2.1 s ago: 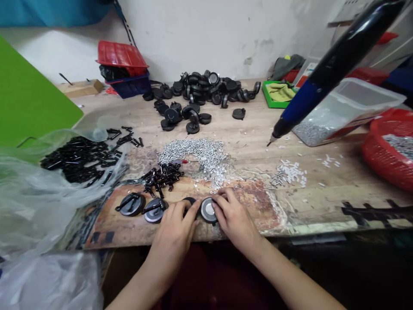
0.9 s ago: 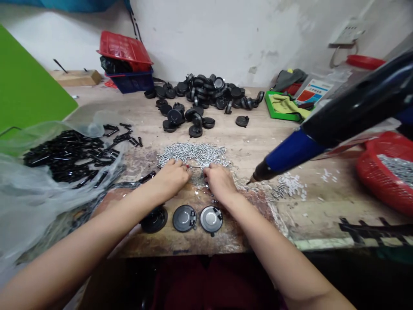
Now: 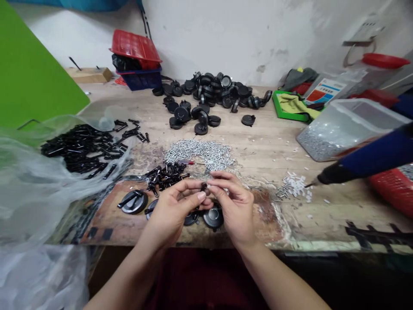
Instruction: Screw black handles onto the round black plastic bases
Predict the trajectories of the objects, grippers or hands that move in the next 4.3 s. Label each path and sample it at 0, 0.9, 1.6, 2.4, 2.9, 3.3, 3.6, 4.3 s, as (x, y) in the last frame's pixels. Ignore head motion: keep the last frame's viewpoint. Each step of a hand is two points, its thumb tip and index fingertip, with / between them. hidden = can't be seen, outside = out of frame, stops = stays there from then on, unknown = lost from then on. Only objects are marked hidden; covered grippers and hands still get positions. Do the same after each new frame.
small black handle: (203, 187) (209, 193) (216, 203) (215, 195) (208, 204) (208, 204) (212, 205) (219, 206)
left hand: (207, 195)/(203, 186) (210, 201)/(206, 193) (216, 206)/(208, 198) (215, 201)/(215, 191) (215, 208)/(213, 199) (213, 207)/(211, 198) (211, 207)/(215, 202) (215, 209)/(222, 201)
right hand: (213, 186)/(209, 182) (222, 190)/(218, 186) (220, 201)/(216, 196) (227, 196)/(228, 195) (229, 196)/(230, 195) (227, 204)/(227, 198) (224, 202)/(224, 197) (227, 203)/(233, 197)

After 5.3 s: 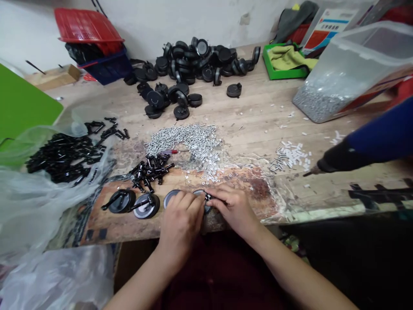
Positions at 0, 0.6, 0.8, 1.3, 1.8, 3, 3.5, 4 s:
round black plastic base: (203, 201) (201, 203) (202, 202) (203, 207) (202, 215) (203, 187) (205, 184) (203, 191)
left hand: (204, 204)/(206, 196) (198, 207)/(201, 206) (201, 208)/(205, 208) (194, 206)/(196, 194) (192, 214)/(194, 204) (195, 157)/(194, 159) (202, 167)/(201, 166) (198, 188)/(201, 186)
right hand: (209, 199)/(201, 192) (206, 196)/(203, 198) (208, 195)/(205, 201) (190, 234)/(202, 187) (190, 233)/(191, 199) (211, 189)/(208, 174) (213, 185)/(211, 170) (212, 189)/(204, 174)

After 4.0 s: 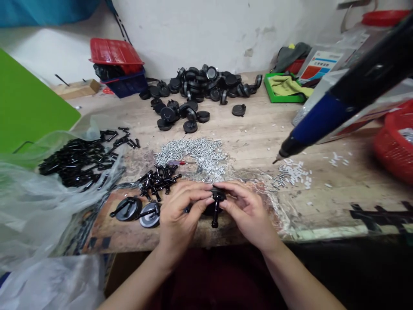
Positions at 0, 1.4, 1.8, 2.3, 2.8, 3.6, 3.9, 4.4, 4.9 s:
round black plastic base: (213, 202) (210, 208) (182, 198) (173, 192) (171, 197) (189, 203) (195, 203) (200, 205) (198, 206)
small black handle: (216, 213) (215, 214) (177, 184) (167, 183) (166, 184) (186, 192) (190, 191) (194, 192) (195, 195)
left hand: (209, 200)/(212, 197) (222, 237)/(215, 198) (191, 193)/(187, 180) (178, 189)/(178, 180) (176, 192)/(178, 183) (205, 206)/(194, 185) (208, 206)/(201, 187) (209, 205)/(208, 190) (216, 211)/(204, 189)
right hand: (221, 201)/(215, 186) (216, 207)/(214, 189) (202, 173)/(198, 179) (191, 152)/(188, 155) (178, 180)/(171, 182) (201, 198)/(208, 199) (210, 196)/(212, 200) (212, 201)/(218, 199) (210, 204)/(221, 202)

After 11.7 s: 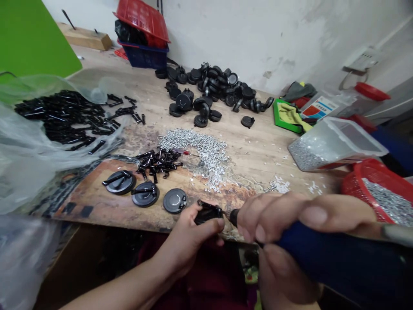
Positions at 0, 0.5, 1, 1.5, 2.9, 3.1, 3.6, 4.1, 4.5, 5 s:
blue and black electric screwdriver: (348, 263) (369, 228) (359, 157) stops
round black plastic base: (208, 216) (208, 215) (205, 212) (203, 218) hidden (146, 192) stops
round black base with handle: (120, 182) (120, 182) (120, 182) (120, 182) (89, 178) (91, 178) (95, 178) stops
round black base with handle: (145, 194) (145, 194) (145, 194) (145, 194) (145, 194) (121, 180) stops
small black handle: (208, 206) (207, 204) (204, 203) hidden hidden (145, 191) stops
small black handle: hidden hidden hidden hidden hidden hidden hidden (185, 153) (192, 168) (201, 186)
left hand: (225, 219)/(217, 215) (223, 215)/(219, 212) (220, 219)/(215, 206) (213, 222)/(217, 211) (96, 183)/(80, 166) (126, 170)/(129, 159) (181, 162)/(180, 164) (186, 157)/(185, 158) (194, 170)/(193, 169) (204, 188)/(204, 185)
right hand: (256, 228)/(314, 219) (287, 208)/(352, 174) (247, 214)/(267, 203) (212, 205)/(207, 208) (133, 202)/(125, 196) (164, 184)/(158, 177) (215, 174)/(213, 176) (232, 172)/(228, 173) (223, 179)/(219, 181) (224, 179)/(221, 181)

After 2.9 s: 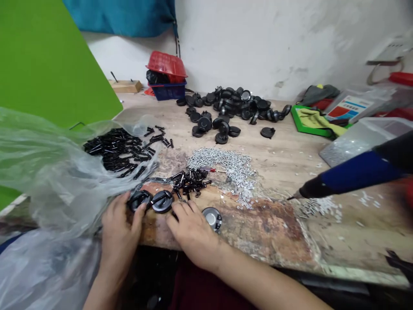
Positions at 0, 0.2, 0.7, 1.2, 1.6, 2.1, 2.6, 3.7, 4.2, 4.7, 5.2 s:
small black handle: hidden hidden hidden (214, 171) (227, 187) (239, 204) (249, 210) (215, 220) (218, 222) (217, 220) (220, 217)
left hand: (144, 205)/(132, 190) (170, 192)/(171, 182) (211, 180)/(210, 182) (216, 175)/(215, 175) (230, 189)/(228, 187) (242, 207)/(240, 203) (249, 212)/(244, 206) (212, 224)/(216, 219) (213, 227)/(220, 224) (211, 229)/(221, 221) (215, 225)/(222, 220)
right hand: (176, 223)/(168, 217) (204, 205)/(197, 197) (246, 190)/(243, 191) (263, 187)/(258, 187) (254, 194)/(250, 196) (255, 194)/(252, 196) (254, 206)/(255, 204) (218, 226)/(216, 216) (221, 224)/(217, 219) (222, 224)/(217, 221) (228, 224)/(223, 214)

